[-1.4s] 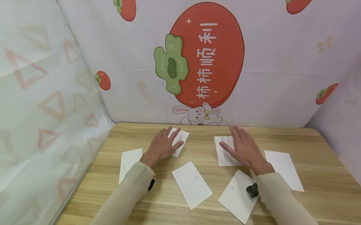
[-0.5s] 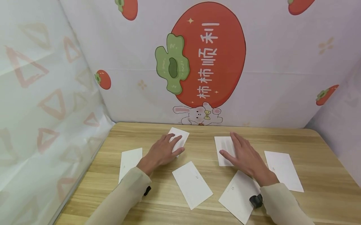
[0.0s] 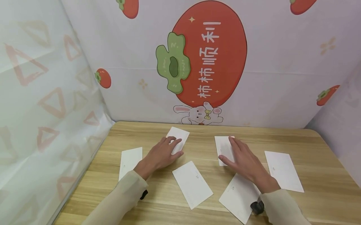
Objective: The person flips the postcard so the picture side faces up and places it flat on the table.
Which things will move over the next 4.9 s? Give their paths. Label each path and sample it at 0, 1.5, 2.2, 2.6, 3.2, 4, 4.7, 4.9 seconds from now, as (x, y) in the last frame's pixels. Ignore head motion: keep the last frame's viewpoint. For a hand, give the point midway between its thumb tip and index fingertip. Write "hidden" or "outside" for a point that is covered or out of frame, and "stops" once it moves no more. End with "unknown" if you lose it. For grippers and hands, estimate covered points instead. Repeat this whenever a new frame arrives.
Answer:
white postcard with dark blue calligraphy: (192, 185) (192, 185) (192, 185) (192, 184) (192, 183) (192, 182) (192, 174) (193, 170)
left hand: (182, 147) (180, 162) (180, 174) (179, 175) (179, 175) (179, 173) (177, 165) (176, 163)
right hand: (226, 147) (213, 171) (201, 186) (199, 189) (198, 190) (200, 189) (204, 179) (205, 177)

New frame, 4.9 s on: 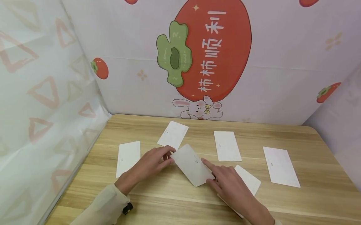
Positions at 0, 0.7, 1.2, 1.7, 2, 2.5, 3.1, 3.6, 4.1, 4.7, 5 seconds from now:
white postcard with dark blue calligraphy: (192, 165) (193, 165) (193, 167) (192, 173) (191, 174) stops
left hand: (175, 158) (174, 162) (174, 165) (174, 170) (173, 171) (172, 174) (171, 175) (173, 176) (184, 176) (199, 180) (207, 185)
right hand: (205, 172) (214, 177) (213, 177) (211, 180) (208, 179) (205, 174) (203, 174) (206, 176) (211, 179) (223, 181) (231, 183)

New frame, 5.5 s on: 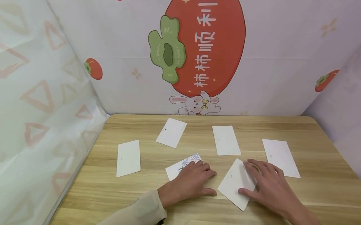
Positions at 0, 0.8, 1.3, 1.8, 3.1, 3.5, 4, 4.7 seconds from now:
blue postcard with white text: (239, 184) (239, 184) (239, 185) (239, 185) (240, 174) (240, 173) (244, 172) (250, 178)
left hand: (216, 186) (224, 190) (225, 189) (225, 189) (223, 175) (223, 173) (222, 172) (224, 180)
right hand: (242, 178) (250, 181) (249, 183) (251, 183) (257, 169) (264, 171) (269, 176) (273, 181)

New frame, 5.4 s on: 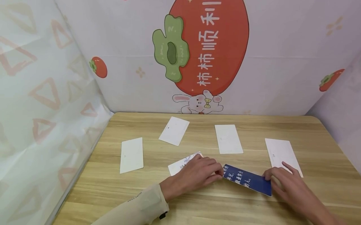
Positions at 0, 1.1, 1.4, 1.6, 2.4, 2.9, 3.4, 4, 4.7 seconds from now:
left hand: (223, 179) (222, 171) (221, 172) (221, 171) (213, 159) (210, 152) (213, 142) (216, 134) (218, 133)
right hand: (267, 180) (259, 191) (258, 190) (258, 190) (256, 183) (248, 162) (240, 148) (236, 142) (233, 143)

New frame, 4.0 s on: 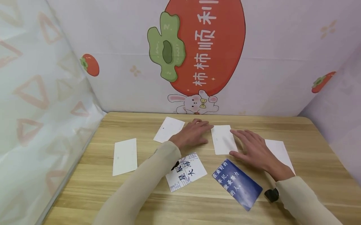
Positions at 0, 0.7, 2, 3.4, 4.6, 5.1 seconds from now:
left hand: (211, 134) (213, 133) (211, 130) (211, 121) (211, 124) (210, 127)
right hand: (232, 142) (228, 144) (228, 144) (234, 142) (246, 136) (243, 135)

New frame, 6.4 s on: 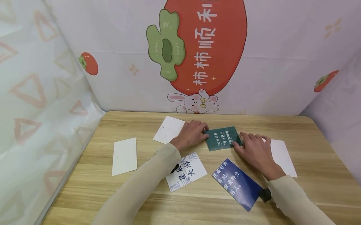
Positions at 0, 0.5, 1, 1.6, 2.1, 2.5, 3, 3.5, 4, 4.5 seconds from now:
left hand: (209, 133) (211, 131) (218, 133) (231, 136) (244, 138) (256, 143) (267, 146) (270, 147) stops
right hand: (239, 139) (241, 140) (248, 144) (263, 152) (270, 157) (276, 157) (282, 161) (288, 162) (286, 163) (285, 162)

